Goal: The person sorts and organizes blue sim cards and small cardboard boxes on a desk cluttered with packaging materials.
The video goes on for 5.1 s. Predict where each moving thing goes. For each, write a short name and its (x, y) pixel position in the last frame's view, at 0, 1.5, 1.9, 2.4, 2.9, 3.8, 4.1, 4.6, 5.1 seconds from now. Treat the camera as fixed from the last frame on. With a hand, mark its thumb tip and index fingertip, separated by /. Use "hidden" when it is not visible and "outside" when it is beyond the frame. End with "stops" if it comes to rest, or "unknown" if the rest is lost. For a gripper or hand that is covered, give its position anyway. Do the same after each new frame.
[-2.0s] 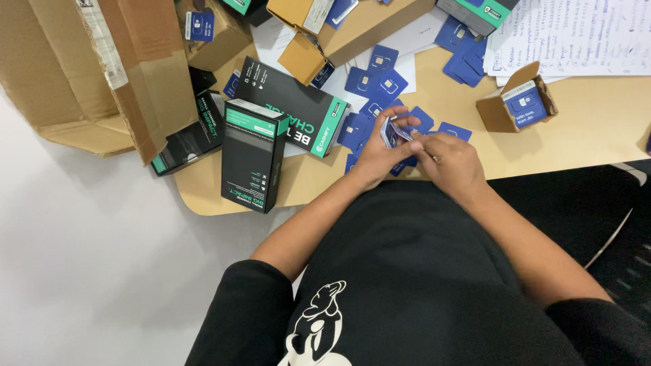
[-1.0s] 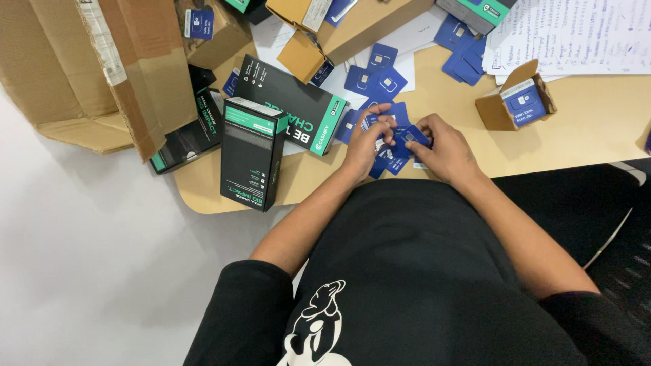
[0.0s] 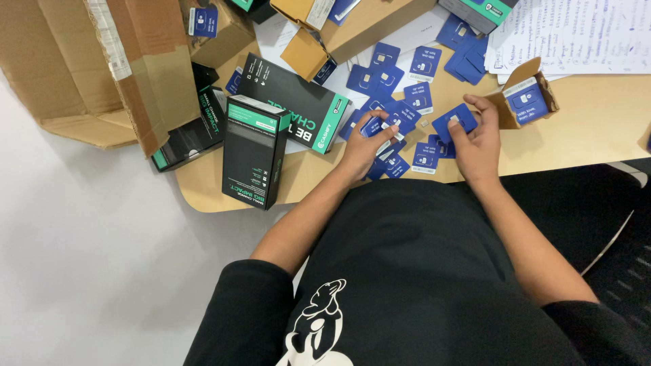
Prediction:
small brown cardboard box: (519, 100) (519, 100) (519, 100) (519, 100) (519, 100) (519, 100) (529, 90) (524, 98) (511, 104)
stack of blue sim cards: (380, 132) (386, 135) (380, 137) (381, 139) (413, 152) (559, 102) (543, 103) (526, 107) (514, 111)
blue sim card: (454, 122) (387, 129) hidden hidden hidden hidden hidden hidden hidden
blue sim card: (403, 117) (403, 117) (403, 117) (420, 122) (416, 149) hidden hidden hidden hidden
left hand: (395, 128)/(391, 119) (397, 127)/(401, 113) (389, 118)/(391, 118) (378, 111)/(396, 109) (404, 115)/(433, 141) (500, 150)/(475, 79) (534, 135)/(517, 42) (516, 135)/(516, 47) (494, 138)/(503, 101)
right hand: (453, 124)/(467, 100) (405, 156)/(397, 132) (426, 126)/(422, 96) (428, 118)/(425, 112) (423, 139)/(418, 129) (534, 136)/(605, 39) (530, 134)/(553, 57) (516, 137)/(524, 77) (503, 141)/(521, 99)

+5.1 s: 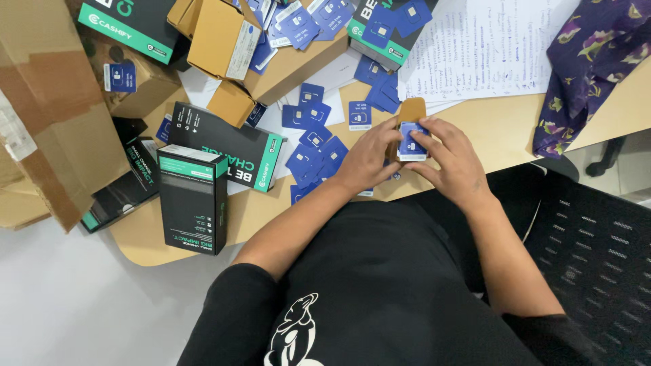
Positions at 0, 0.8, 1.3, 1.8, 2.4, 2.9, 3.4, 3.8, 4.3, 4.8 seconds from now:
small brown cardboard box: (410, 134) (413, 135) (413, 135) (411, 132) (413, 137) (408, 136) (379, 148) (344, 172) (247, 215) (223, 197)
stack of blue sim cards: (412, 142) (418, 143) (417, 140) (412, 142) (414, 146) (410, 146) (377, 159) (345, 176) hidden hidden
left hand: (403, 164)/(402, 135) (405, 165)/(406, 134) (401, 164)/(405, 127) (399, 166)/(416, 127) (401, 169)/(422, 139) (405, 172)/(420, 138) (368, 187)/(383, 154) (344, 202)/(330, 162) (234, 222)/(209, 186) (191, 179)/(207, 169)
right hand: (409, 168)/(414, 133) (413, 168)/(419, 131) (429, 151)/(457, 129) (431, 151)/(436, 123) (432, 142)/(434, 129) (424, 133)/(432, 127) (385, 156)/(380, 127) (356, 161)/(351, 152) (252, 211)/(241, 186) (261, 171)/(268, 144)

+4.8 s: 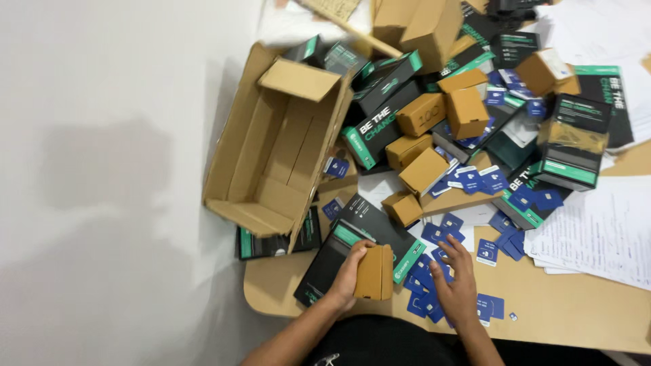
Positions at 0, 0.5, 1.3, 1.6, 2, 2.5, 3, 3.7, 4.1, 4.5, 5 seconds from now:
small brown cardboard box: (374, 272) (424, 263) (454, 246) (466, 263) (490, 296) (499, 306) (489, 275) (469, 275) (482, 270) (500, 296) (493, 277)
purple floral cloth: outside outside outside (482, 243) (506, 244) (511, 258) (503, 257) (492, 263) (502, 261) (505, 252) (501, 270)
left hand: (363, 250)/(374, 246) (406, 239)/(424, 238) (438, 220)/(450, 224) (458, 234)/(467, 236) (485, 263)/(490, 257) (496, 264)/(503, 262) (491, 267)/(474, 241) (475, 248)/(470, 230) (515, 293)/(466, 232) (516, 303)/(495, 249) (511, 296)/(477, 242)
right hand: (432, 262)/(440, 243) (628, 271)/outside outside (494, 267)/(508, 242) (525, 253)/(530, 237) (519, 276)/(530, 253) (506, 261)/(506, 246) (483, 276)/(499, 246) (506, 268)/(511, 250) (529, 253)/(504, 255) (523, 264)/(511, 255)

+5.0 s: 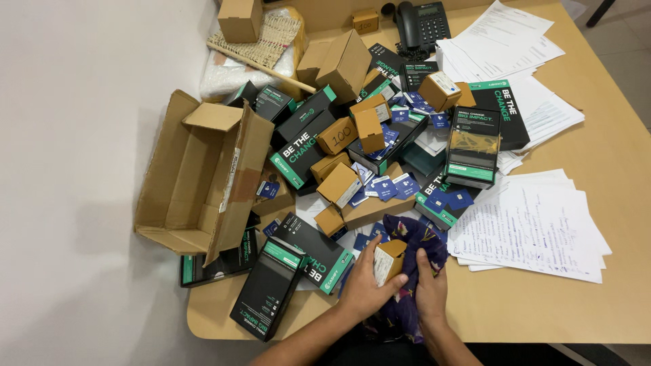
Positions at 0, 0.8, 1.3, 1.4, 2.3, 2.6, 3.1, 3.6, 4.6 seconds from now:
small brown cardboard box: (390, 263) (387, 263) (370, 282) (358, 287) (252, 248) (205, 194) (225, 204) (239, 238) (224, 228)
purple floral cloth: (415, 262) (393, 293) (379, 253) (362, 256) (325, 271) (332, 269) (330, 267) (325, 269) (425, 263)
black and green phone box: (269, 289) (269, 289) (269, 289) (269, 289) (269, 289) (269, 289) (269, 289) (269, 289) (264, 272)
left hand: (404, 278)/(376, 235) (395, 281)/(375, 245) (376, 293)/(367, 254) (371, 293)/(357, 261) (261, 259)/(225, 241) (209, 209)/(189, 177) (218, 216)/(220, 188) (219, 236)/(236, 221) (319, 278)/(322, 258)
right hand: (425, 253)/(421, 247) (409, 263)/(400, 260) (386, 269)/(394, 245) (378, 276)/(380, 243) (346, 260)/(344, 256) (343, 262)/(358, 254) (345, 265)/(358, 260) (342, 265)/(355, 262) (439, 268)/(453, 266)

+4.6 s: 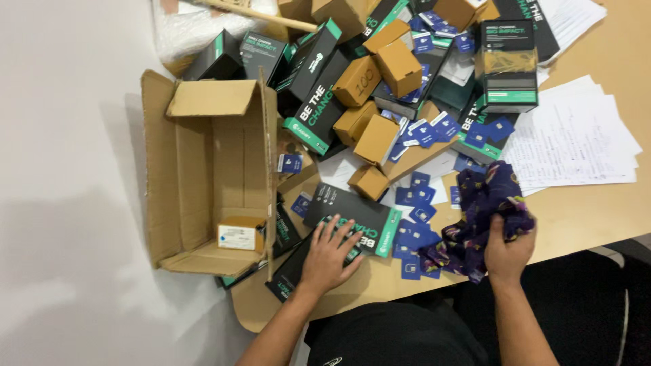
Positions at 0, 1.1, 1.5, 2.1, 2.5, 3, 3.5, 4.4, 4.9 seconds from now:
purple floral cloth: (486, 219) (566, 179) stops
small stack of blue sim cards: hidden (452, 148) (429, 178) (416, 202) (421, 204) (421, 208) (423, 210) stops
black and green phone box: (300, 266) (329, 261) stops
blue sim card: hidden hidden (438, 126) (452, 169) (447, 201) (441, 191) (445, 197) hidden hidden
blue sim card: hidden (514, 238) (514, 238) (514, 238) (514, 238) (514, 238) (514, 238) (525, 225) (509, 199)
left hand: (361, 256)/(359, 233) (435, 201)/(432, 190) (425, 180)/(422, 173) (410, 205)/(404, 205) (421, 209)/(417, 192) (417, 204)/(420, 191) (408, 199)/(427, 194) (422, 211)/(425, 199) (422, 211)/(426, 202)
right hand: (492, 216)/(506, 211) (464, 159)/(456, 148) (461, 166)/(455, 152) (454, 175)/(453, 166) (451, 220)/(440, 204) (458, 193)/(446, 193) (452, 199)/(450, 186) (475, 248)/(473, 216) (467, 207)/(474, 194)

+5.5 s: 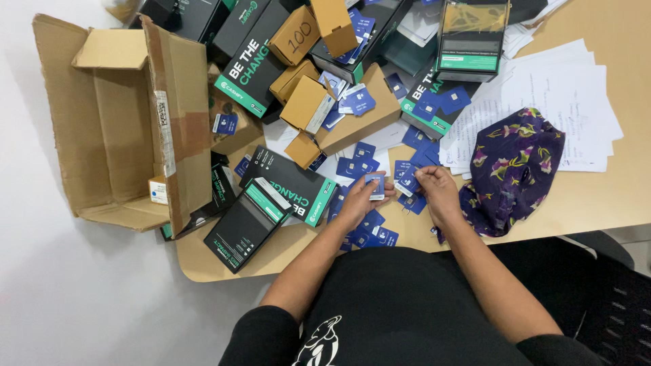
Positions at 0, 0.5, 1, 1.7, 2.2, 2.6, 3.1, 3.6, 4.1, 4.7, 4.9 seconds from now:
small stack of blue sim cards: (375, 186) (377, 189) (376, 193) (376, 200) (375, 199) stops
blue sim card: (407, 181) (383, 204) hidden hidden hidden hidden hidden hidden hidden hidden hidden
blue sim card: (413, 201) (413, 201) (415, 198) (389, 188) (376, 196) hidden hidden hidden hidden hidden hidden
blue sim card: (402, 168) (402, 168) (402, 168) (402, 168) (402, 168) (400, 170) (400, 182) (401, 180) (372, 197) hidden hidden
blue sim card: hidden hidden (423, 161) (423, 161) (423, 161) (423, 161) (423, 161) (423, 161) (415, 162) (401, 186) (403, 186)
left hand: (375, 181)/(384, 175) (381, 188)/(390, 179) (376, 189)/(383, 178) (382, 198)/(386, 188) (375, 199)/(384, 185) (364, 187)/(382, 178) (361, 183)/(383, 179) (360, 179)/(381, 177) (374, 193)/(383, 181) (369, 192)/(380, 180) (368, 190)/(380, 179)
right hand: (420, 175)/(422, 173) (402, 176)/(402, 166) (408, 208)/(421, 187) (402, 205)/(394, 201) (378, 220)/(373, 181) (397, 186)/(400, 159) (403, 195)/(403, 164) (408, 182)/(413, 172) (409, 176)/(409, 164) (399, 206)/(408, 171) (402, 201)/(406, 179)

